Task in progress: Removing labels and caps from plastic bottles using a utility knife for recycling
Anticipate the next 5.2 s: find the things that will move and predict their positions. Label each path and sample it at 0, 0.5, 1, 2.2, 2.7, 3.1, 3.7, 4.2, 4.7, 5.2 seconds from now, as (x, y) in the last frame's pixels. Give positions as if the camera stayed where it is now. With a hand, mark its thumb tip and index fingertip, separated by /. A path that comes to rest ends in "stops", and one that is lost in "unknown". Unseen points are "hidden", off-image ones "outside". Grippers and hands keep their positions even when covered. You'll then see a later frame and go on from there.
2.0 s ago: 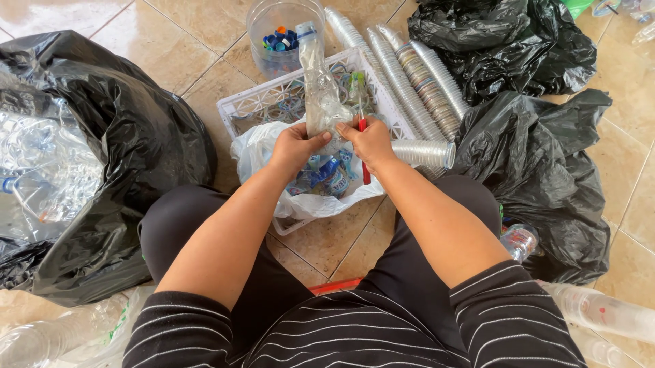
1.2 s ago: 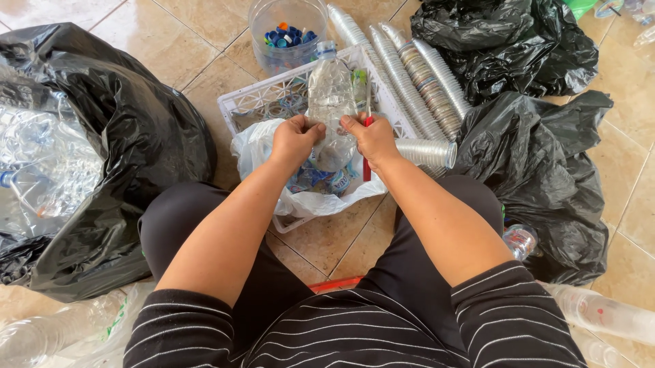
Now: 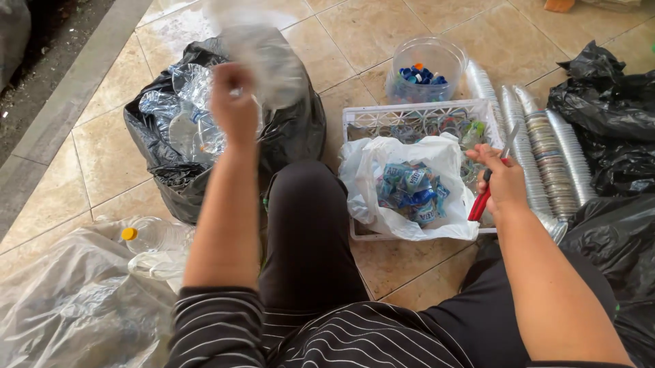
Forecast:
red utility knife: (493, 176) (528, 167) (546, 213) hidden hidden outside outside outside (465, 185) (527, 176)
large clear plastic water bottle: (625, 343) (625, 343) (625, 343) outside outside outside outside outside (423, 132) (399, 162)
blue bottle cap: hidden hidden hidden hidden hidden (611, 348) outside (638, 142) outside (507, 153)
colorful plastic bottle label: (626, 364) (626, 364) (626, 364) outside outside outside outside outside (428, 103) (430, 158)
left hand: (246, 82)/(248, 73) (222, 98)/(200, 84) (409, 165)/(409, 144) (371, 171)/(379, 149) (362, 166)/(368, 147) (372, 172)/(377, 152) (394, 190)/(399, 170) (431, 189)/(440, 170) (431, 165)/(415, 134) (388, 192)/(392, 140)
right hand: (486, 145)/(479, 148) (548, 134)/(531, 135) (570, 166)/(571, 158) outside outside outside outside outside (424, 188)/(450, 142) (525, 138)/(515, 149)

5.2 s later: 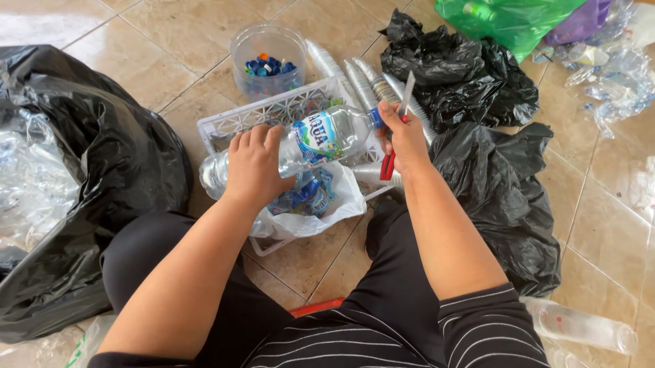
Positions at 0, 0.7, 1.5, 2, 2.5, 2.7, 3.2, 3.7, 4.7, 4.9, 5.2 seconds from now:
red utility knife: (396, 133) (399, 147) (407, 147) (358, 189) (335, 106) (352, 157) (356, 184) (356, 175) (366, 170) (368, 174) (363, 174)
large clear plastic water bottle: (292, 149) (304, 176) (304, 186) (236, 92) (234, 99) (252, 98) (316, 131) (307, 136) (312, 141) (320, 136) (322, 141)
blue bottle cap: (377, 118) (376, 133) (382, 132) (334, 169) hidden hidden hidden hidden hidden hidden hidden
colorful plastic bottle label: (318, 138) (323, 164) (325, 172) (231, 68) (229, 69) (248, 72) (316, 98) (302, 106) (310, 112) (320, 112) (325, 117)
left hand: (291, 181)/(278, 130) (301, 209)/(287, 162) (300, 211)/(287, 171) (268, 121)/(223, 105) (263, 120)/(217, 104) (279, 125)/(239, 111) (332, 135)/(309, 130) (325, 134)/(301, 121) (340, 142)/(306, 121) (345, 144)/(305, 116) (343, 150)/(302, 120)
right hand: (386, 102)/(381, 112) (377, 124)/(377, 121) (382, 134)/(382, 121) (329, 156)/(334, 161) (314, 75)/(322, 86) (323, 127)/(329, 132) (322, 164)/(335, 154) (319, 177)/(326, 148) (366, 133)/(359, 119) (366, 135)/(358, 114) (363, 135)/(358, 110)

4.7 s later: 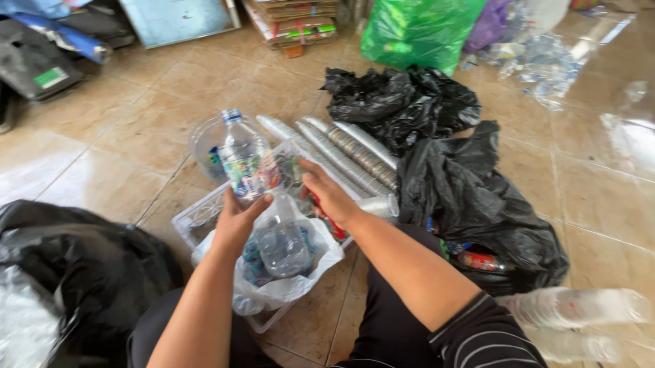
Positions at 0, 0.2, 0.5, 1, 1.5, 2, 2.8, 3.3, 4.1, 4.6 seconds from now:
red utility knife: (319, 204) (319, 209) (313, 210) (312, 210) (313, 210) (312, 212) (313, 213) (314, 213) (310, 215) (307, 216)
large clear plastic water bottle: (261, 194) (267, 188) (272, 191) (275, 191) (273, 189) (268, 190) stops
colorful plastic bottle label: (251, 171) (261, 168) (268, 171) (269, 170) (268, 170) (264, 173) (264, 173) (264, 174) (262, 172) (258, 169)
left hand: (283, 188)/(253, 178) (288, 189)/(252, 175) (289, 195)/(252, 178) (291, 196)/(251, 178) (289, 199)/(249, 176) (287, 200)/(246, 179) (287, 200)/(244, 180) (287, 203)/(244, 181) (284, 198)/(243, 175) (279, 193)/(241, 175)
right hand: (306, 173)/(301, 162) (304, 176)/(295, 160) (300, 176)/(292, 157) (300, 177)/(292, 154) (302, 177)/(296, 155) (302, 179)/(295, 158) (302, 180)/(291, 159) (302, 180)/(292, 160) (298, 183)/(287, 164) (295, 186)/(285, 168)

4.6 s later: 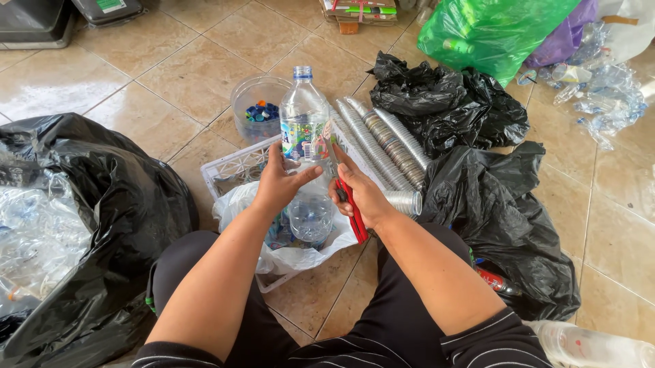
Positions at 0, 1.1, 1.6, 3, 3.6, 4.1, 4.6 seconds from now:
red utility knife: (346, 196) (340, 203) (338, 189) (348, 182) stops
large clear plastic water bottle: (308, 162) (298, 155) (295, 158) (309, 169) (310, 172) (318, 178) (317, 177)
colorful plastic bottle label: (306, 139) (295, 133) (290, 131) (305, 138) (306, 140) (317, 145) (313, 144)
left hand: (324, 168)/(287, 142) (317, 163)/(279, 139) (307, 160)/(279, 143) (317, 166)/(292, 157) (318, 165)/(296, 157) (327, 171)/(302, 164) (329, 171)/(302, 161)
right hand: (342, 164)/(334, 144) (336, 176)/(328, 157) (332, 178)/(333, 154) (343, 165)/(336, 144) (338, 169)/(337, 143) (344, 167)/(346, 139) (344, 167)/(346, 143)

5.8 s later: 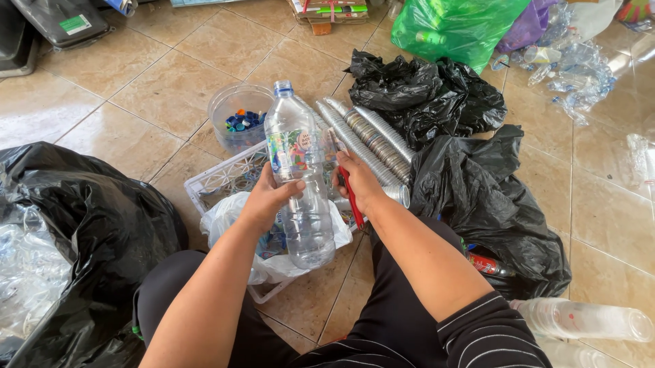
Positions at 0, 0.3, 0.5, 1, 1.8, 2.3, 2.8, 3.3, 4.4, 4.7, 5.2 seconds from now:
red utility knife: (346, 180) (356, 178) (353, 176) (349, 183) (353, 175) (348, 201) (356, 209) (351, 200) (353, 177) (353, 171) (348, 176)
large clear plastic water bottle: (300, 178) (294, 182) (296, 184) (306, 188) (308, 187) (314, 199) (312, 213) (309, 201) (305, 187) (309, 187) (301, 178)
colorful plastic bottle label: (297, 151) (305, 152) (297, 155) (306, 163) (307, 156) (322, 162) (333, 179) (337, 169) (335, 175) (337, 170) (331, 167)
left hand: (309, 182)/(290, 164) (304, 185)/(280, 168) (307, 184)/(276, 172) (319, 192)/(288, 172) (307, 182)/(286, 166) (294, 189)/(312, 178) (286, 195)/(325, 195) (284, 180)/(318, 186) (299, 187)/(288, 164) (298, 184)/(279, 165) (316, 188)/(285, 167)
right hand: (342, 154)/(336, 149) (350, 145)/(348, 142) (328, 159)/(335, 147) (321, 161)/(331, 153) (341, 151)/(339, 145) (341, 153)/(339, 156) (346, 153)/(336, 153) (349, 147)/(321, 142) (335, 160)/(337, 152) (336, 155)/(341, 149) (328, 162)/(331, 153)

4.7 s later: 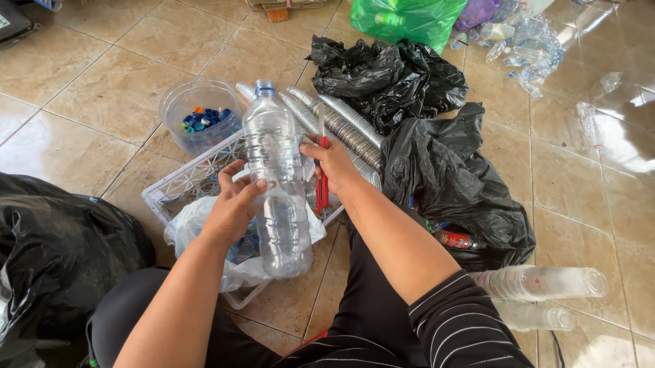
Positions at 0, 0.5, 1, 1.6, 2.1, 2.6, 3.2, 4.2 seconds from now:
red utility knife: (322, 162) (316, 167) (311, 167) (311, 174) (328, 173) (326, 172) (299, 193) (295, 195)
large clear plastic water bottle: (276, 182) (267, 174) (258, 177) (252, 175) (200, 158) (190, 155) (146, 153) (152, 154)
colorful plastic bottle label: (305, 162) (297, 160) (289, 167) (290, 165) (297, 158) (295, 156) (278, 196) (276, 212)
left hand: (263, 181)/(242, 162) (284, 183)/(250, 163) (281, 180)/(239, 164) (280, 178)/(234, 161) (234, 159)/(175, 148) (226, 156)/(168, 147) (191, 150)/(118, 152) (193, 156)/(125, 153)
right hand: (303, 146)/(307, 139) (294, 154)/(297, 145) (285, 153)/(288, 150) (291, 153)/(294, 157) (315, 147)/(321, 148) (311, 150)/(318, 145) (284, 190)/(288, 185) (277, 191)/(279, 182)

